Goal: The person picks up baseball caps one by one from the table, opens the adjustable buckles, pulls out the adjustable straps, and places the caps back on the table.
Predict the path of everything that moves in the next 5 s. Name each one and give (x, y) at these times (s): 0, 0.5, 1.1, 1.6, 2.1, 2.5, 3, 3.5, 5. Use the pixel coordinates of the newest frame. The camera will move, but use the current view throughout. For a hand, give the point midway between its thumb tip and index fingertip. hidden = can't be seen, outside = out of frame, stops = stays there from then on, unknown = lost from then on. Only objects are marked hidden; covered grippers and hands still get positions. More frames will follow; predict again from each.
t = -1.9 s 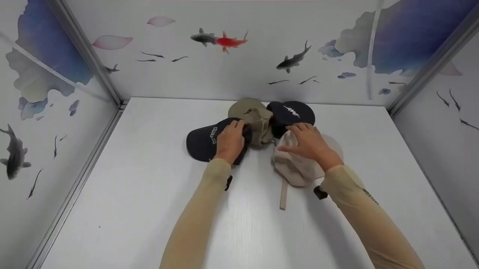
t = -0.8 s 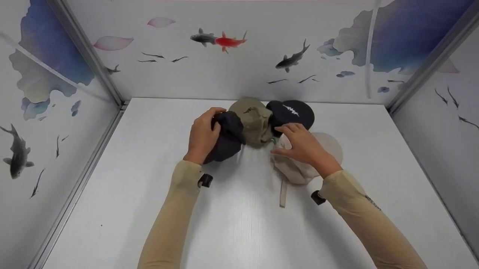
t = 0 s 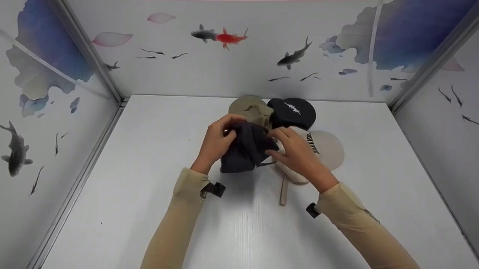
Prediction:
left hand: (244, 125) (249, 129) (241, 126) (234, 128) (237, 141) (242, 152) (241, 148) (242, 147) (253, 163)
right hand: (269, 144) (277, 147) (279, 144) (278, 145) (279, 145) (277, 146) (265, 157) (259, 164) (264, 159)

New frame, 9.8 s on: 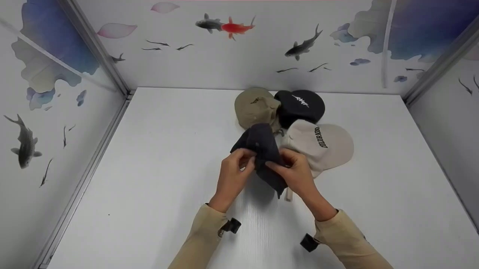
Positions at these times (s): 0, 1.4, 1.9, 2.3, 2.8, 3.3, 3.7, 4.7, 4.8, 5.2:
dark navy baseball cap: (260, 152) (263, 150) (262, 147) (264, 146) (265, 144) stops
left hand: (259, 158) (251, 145) (253, 145) (255, 145) (257, 145) (255, 149) (257, 151) (253, 152) stops
right hand: (270, 162) (278, 150) (267, 162) (265, 164) (270, 161) stops

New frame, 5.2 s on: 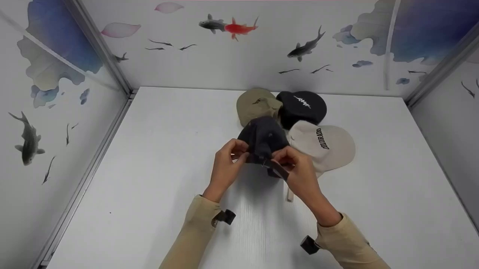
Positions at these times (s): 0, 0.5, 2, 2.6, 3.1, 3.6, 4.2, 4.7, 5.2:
left hand: (252, 151) (254, 153) (254, 157) (248, 155) (244, 153) (241, 151) (237, 150) (233, 150) (232, 150)
right hand: (274, 163) (277, 161) (278, 160) (280, 159) (280, 159) (282, 159) stops

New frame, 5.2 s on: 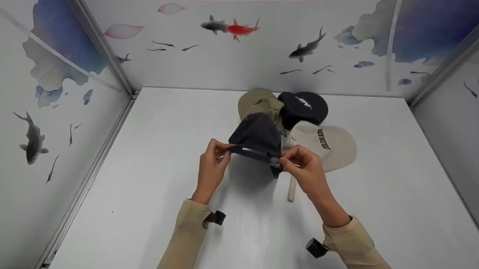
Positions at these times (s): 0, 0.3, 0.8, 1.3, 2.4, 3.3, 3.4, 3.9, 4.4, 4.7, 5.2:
dark navy baseball cap: (257, 140) (258, 140) (258, 142) (257, 143) (255, 153) (254, 163) (253, 165) (247, 170) (236, 170) (226, 164) (215, 153)
left hand: (233, 150) (233, 151) (232, 153) (233, 154) (246, 127) (245, 142) (246, 145) (243, 150) (238, 147) (230, 143) (217, 135)
right hand: (286, 162) (286, 162) (286, 164) (288, 165) (291, 168) (291, 168) (292, 168) (293, 167) (289, 166) (292, 165) (296, 163)

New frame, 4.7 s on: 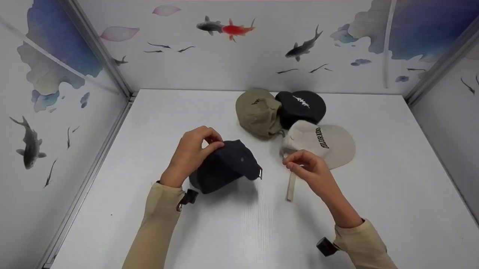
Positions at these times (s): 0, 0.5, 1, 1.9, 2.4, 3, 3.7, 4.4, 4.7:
dark navy baseball cap: (223, 165) (212, 154) (202, 148) (184, 142) (183, 139) (186, 133) (185, 125) stops
left hand: (227, 144) (214, 136) (206, 131) (202, 130) (202, 129) (202, 128) (208, 134) (210, 138) (213, 139)
right hand: (289, 165) (294, 163) (305, 155) (307, 139) (300, 139) (300, 143) (296, 148) (298, 150) (300, 150)

